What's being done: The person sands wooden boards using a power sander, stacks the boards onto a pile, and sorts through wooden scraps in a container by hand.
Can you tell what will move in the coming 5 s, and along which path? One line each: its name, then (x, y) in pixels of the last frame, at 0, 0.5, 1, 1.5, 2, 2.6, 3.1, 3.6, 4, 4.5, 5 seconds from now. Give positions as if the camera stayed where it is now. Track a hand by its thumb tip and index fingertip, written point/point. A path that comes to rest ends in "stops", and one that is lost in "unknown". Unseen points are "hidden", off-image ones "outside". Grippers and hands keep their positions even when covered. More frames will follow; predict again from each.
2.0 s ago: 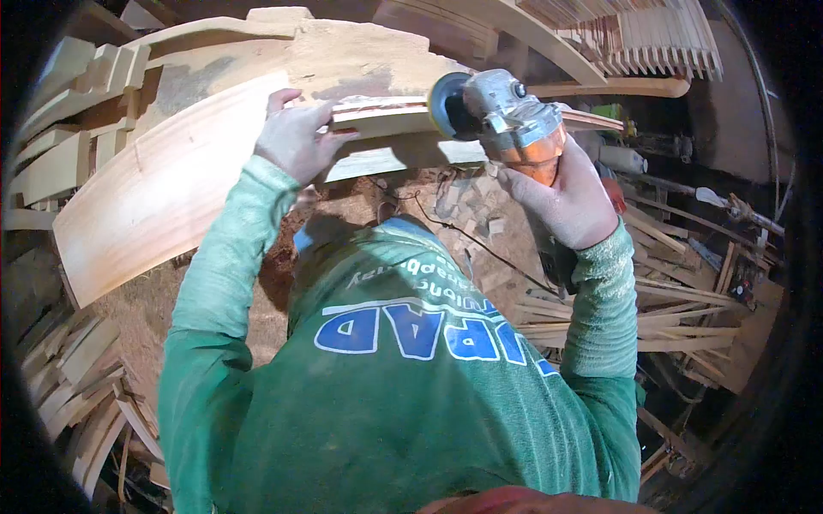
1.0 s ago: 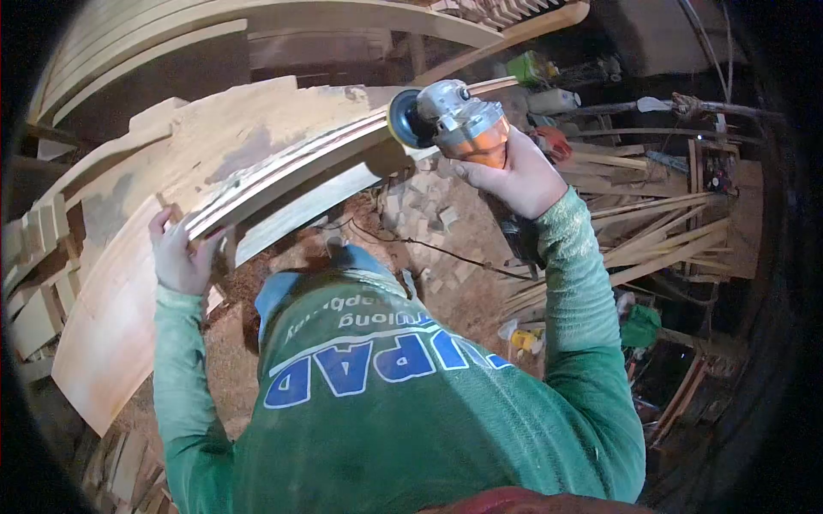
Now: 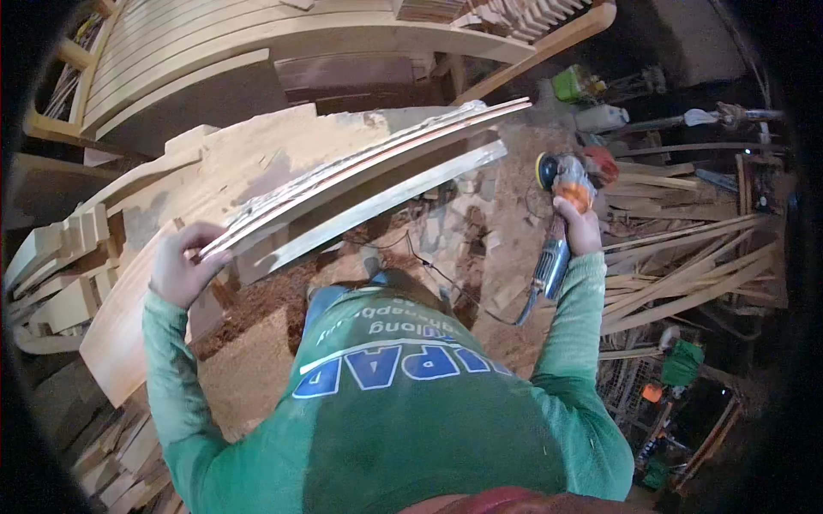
orange and silver power sander: (570, 203) (566, 256) (519, 215) (198, 299) (132, 316) (131, 311) (130, 303) (129, 305) (130, 303) (133, 307) (134, 310)
pale wooden board: (360, 173) (396, 206) (361, 195) (361, 195) (362, 201) (368, 198) (423, 215) (550, 48) outside hidden hidden
left hand: (230, 259)/(223, 238) (373, 281)/(405, 232) (452, 300)/(443, 255) (235, 367)/(250, 337) (170, 372)/(138, 357) (167, 356)/(130, 348) (166, 343)/(127, 326) (163, 342)/(130, 327) (163, 340)/(136, 334) (163, 343)/(143, 341) (163, 342)/(143, 336)
right hand: (559, 200)/(558, 197) (557, 255)/(566, 245) (515, 210)/(515, 187) (189, 296)/(192, 295) (328, 227)/(345, 221) (354, 238)/(339, 242) (440, 257)/(432, 259) (547, 120)/(536, 114) outside outside outside

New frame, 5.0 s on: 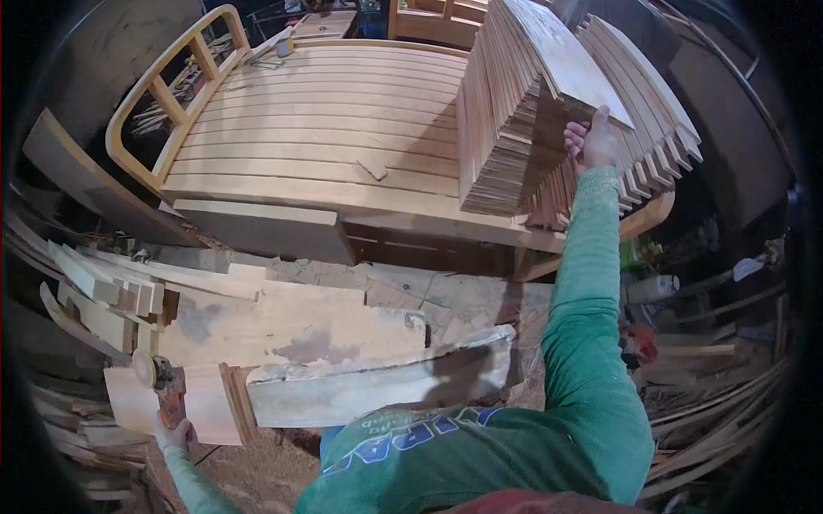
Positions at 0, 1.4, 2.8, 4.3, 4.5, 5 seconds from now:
orange and silver power sander: (168, 389) (166, 387) (222, 439) (201, 368) (208, 383) (208, 447)
pale wooden board: (563, 54) (481, 84) hidden hidden hidden hidden
left hand: (185, 423)/(170, 409) (186, 421)/(164, 409) (155, 400)/(142, 387) unknown
right hand: (601, 106)/(583, 121) (368, 401)/(373, 405) (223, 458)/(231, 433) (187, 380)/(218, 363) (197, 396)/(227, 381) (204, 466)/(217, 444)

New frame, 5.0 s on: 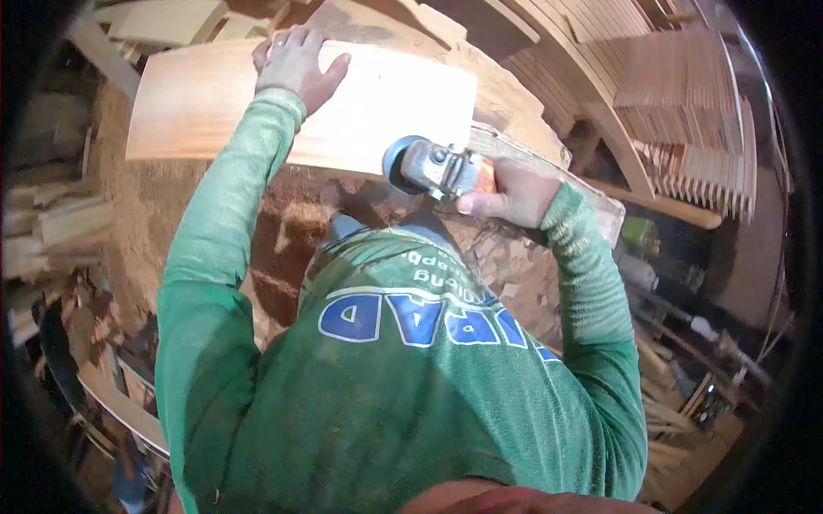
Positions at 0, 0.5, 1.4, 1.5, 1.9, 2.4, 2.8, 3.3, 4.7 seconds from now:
orange and silver power sander: (465, 176) (489, 122) (466, 170) (484, 125) (499, 190) (569, 136) (590, 218) (558, 200) (543, 110)
pale wooden board: (306, 109) (306, 118) (317, 132) (315, 129) (317, 125) (315, 128) (371, 94) (360, 83) (363, 88)
left hand: (338, 58)/(322, 35) (345, 71)/(334, 52) (326, 157)/(322, 114) (357, 185)/(359, 145) (312, 196)/(341, 150) (310, 180)/(354, 152) (406, 77)/(377, 41) (412, 43)/(390, 22) (414, 43)/(389, 25)
right hand: (460, 207)/(456, 177) (482, 134)/(495, 134) (463, 199)/(460, 168) (474, 148)/(482, 136) (495, 216)/(480, 193) (558, 146)/(552, 145) (576, 227)/(578, 212) (559, 216)/(547, 185) (530, 120)/(529, 119)

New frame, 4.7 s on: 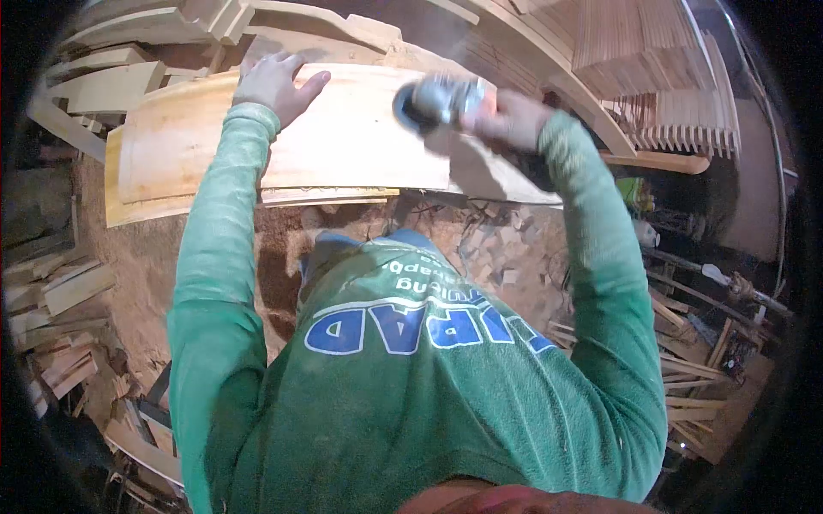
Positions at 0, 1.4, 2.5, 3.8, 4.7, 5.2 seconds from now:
orange and silver power sander: (476, 108) (444, 147) (467, 89) (570, 234) (537, 165) (477, 168)
pale wooden board: (289, 135) (284, 130) (288, 127) outside (260, 153) (279, 146)
right hand: (460, 126)/(467, 119) (431, 173)/(436, 152) (448, 99)/(462, 112) (563, 237)/(562, 224) (547, 175)/(524, 158) (474, 196)/(466, 168)

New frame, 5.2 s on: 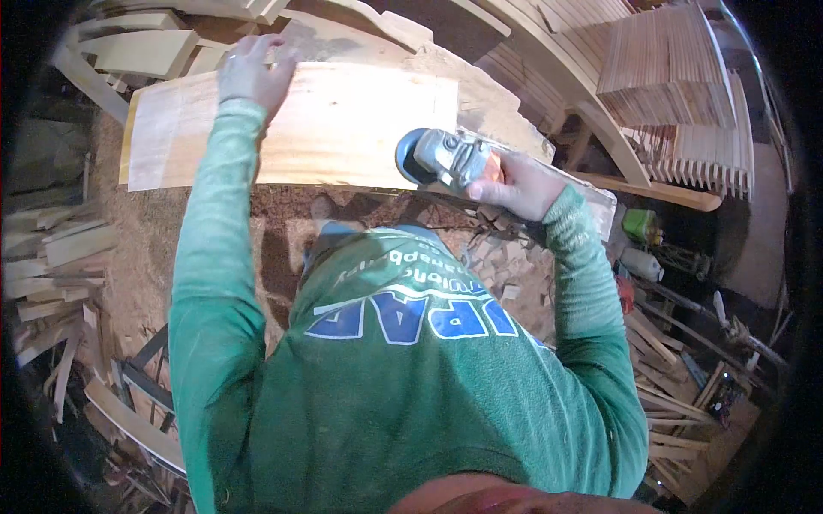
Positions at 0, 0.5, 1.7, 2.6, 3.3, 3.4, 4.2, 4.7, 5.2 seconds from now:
orange and silver power sander: (476, 168) (469, 116) (463, 80) (467, 159) (450, 136) (438, 170) (452, 170) (465, 139) (510, 71)
left hand: (289, 49)/(273, 41) (314, 57)/(299, 57) (316, 56)/(299, 60) (313, 57)/(299, 60) (312, 56)/(297, 59) (312, 56)/(298, 59) (316, 60)/(307, 57) (330, 78)/(323, 72) (415, 231)/(436, 196)
right hand: (468, 193)/(466, 168) (452, 130)/(462, 122) (439, 95)/(453, 100) (454, 181)/(449, 155) (432, 155)/(441, 143) (424, 203)/(426, 179) (438, 197)/(439, 172) (449, 163)/(456, 148) (496, 72)/(504, 90)

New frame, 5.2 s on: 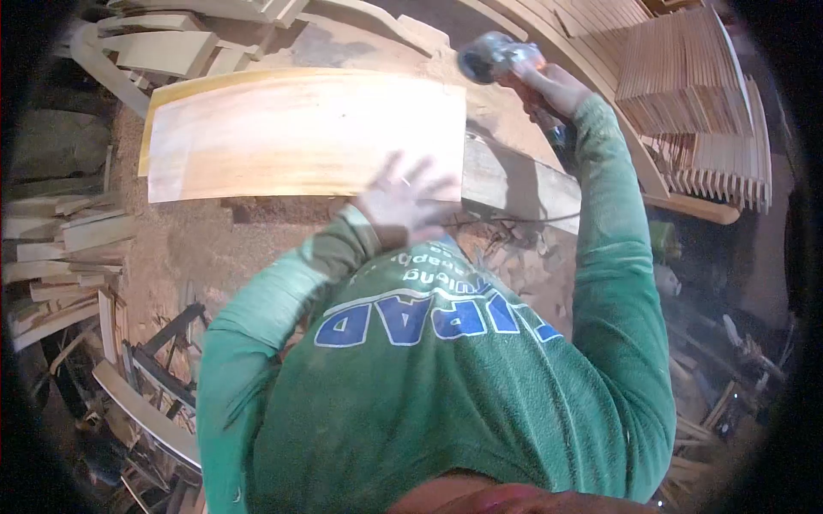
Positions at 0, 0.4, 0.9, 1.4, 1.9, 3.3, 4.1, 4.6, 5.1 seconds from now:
orange and silver power sander: (527, 75) (566, 166) (576, 209) (522, 196) (502, 94) (499, 108) (519, 86) (504, 101) (519, 100)
pale wooden board: (306, 139) (304, 139) (318, 98) (325, 116) (323, 118) (326, 120) (333, 119) stops
left hand: (430, 233)/(452, 200) (272, 188)/(299, 142) (317, 34)/(271, 48) (353, 61)/(338, 56) (358, 62)/(339, 56) (361, 61)/(342, 56) stops
right hand: (513, 75)/(522, 94) (554, 173)/(552, 161) (560, 212)/(563, 204) (514, 212)/(509, 198) (485, 104)/(499, 115) (485, 124)/(485, 114) (501, 92)/(510, 105) (485, 114)/(497, 115) (500, 108)/(504, 114)

